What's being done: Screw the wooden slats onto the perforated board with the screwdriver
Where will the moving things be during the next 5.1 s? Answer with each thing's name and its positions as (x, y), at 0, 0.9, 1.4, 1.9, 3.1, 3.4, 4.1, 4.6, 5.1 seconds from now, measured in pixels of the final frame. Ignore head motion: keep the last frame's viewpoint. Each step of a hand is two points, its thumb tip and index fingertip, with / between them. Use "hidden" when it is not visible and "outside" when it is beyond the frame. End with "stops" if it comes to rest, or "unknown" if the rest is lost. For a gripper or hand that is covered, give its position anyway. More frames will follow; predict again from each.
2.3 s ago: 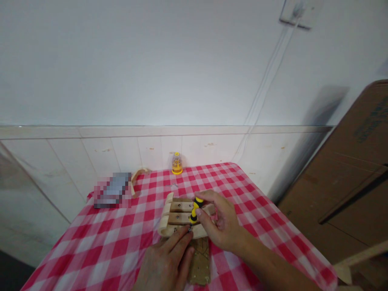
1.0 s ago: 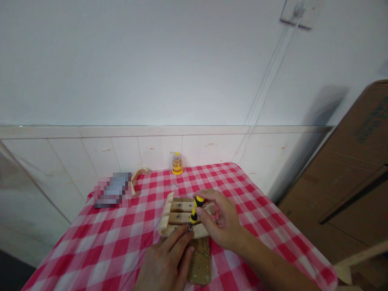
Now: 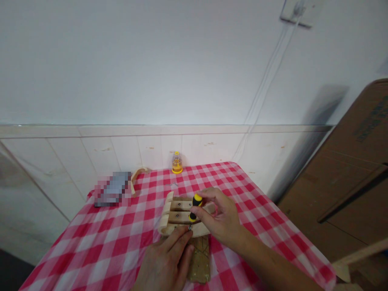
yellow and black screwdriver: (195, 208) (194, 209) (194, 208) (194, 208) (196, 206) (187, 205) (177, 206) (174, 207) (215, 183)
wooden slats and perforated board assembly: (186, 228) (186, 227) (186, 228) (186, 227) (185, 228) (184, 228) (179, 240) (179, 240) (186, 235)
left hand: (191, 245)/(194, 233) (191, 244)/(194, 232) (191, 244)/(194, 231) (191, 245)/(194, 232) (184, 246)/(189, 240) (185, 249)/(189, 242) (156, 210)/(158, 218) (155, 174)/(153, 176) (169, 240)/(165, 243)
right hand: (194, 206)/(197, 196) (198, 208)/(195, 196) (197, 207)/(198, 198) (195, 206)/(199, 199) (195, 203)/(201, 195) (187, 204)/(190, 194) (176, 202)/(180, 192) (175, 202)/(171, 192) (209, 170)/(210, 168)

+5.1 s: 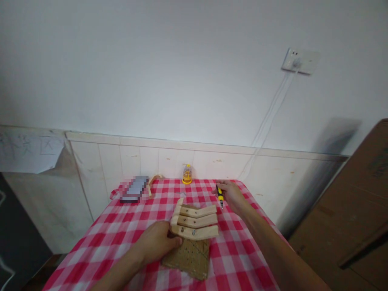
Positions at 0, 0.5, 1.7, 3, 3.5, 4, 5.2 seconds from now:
yellow and black screwdriver: (219, 196) (222, 205) (184, 194) (199, 194) (191, 195) stops
wooden slats and perforated board assembly: (192, 236) (194, 232) (197, 224) (194, 230) (194, 231) (194, 232) (196, 227)
left hand: (177, 238)/(173, 241) (176, 222)/(180, 223) (189, 197)/(187, 196) (204, 195)/(202, 192) (193, 189)/(193, 185) (196, 193)/(195, 191) (196, 194)/(194, 193)
right hand: (216, 184)/(217, 182) (217, 196)/(219, 195) (209, 182)/(207, 182) (207, 203)/(201, 202) (207, 204)/(201, 203) (207, 203)/(202, 204) (205, 201)/(209, 196)

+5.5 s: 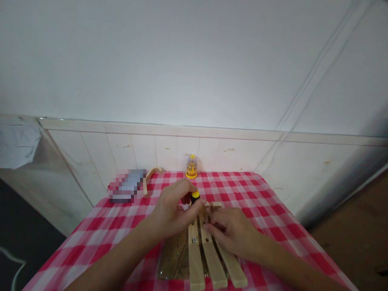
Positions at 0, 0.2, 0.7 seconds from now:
right hand: (208, 223)/(215, 232) (206, 212)/(218, 207) (194, 225)/(214, 181)

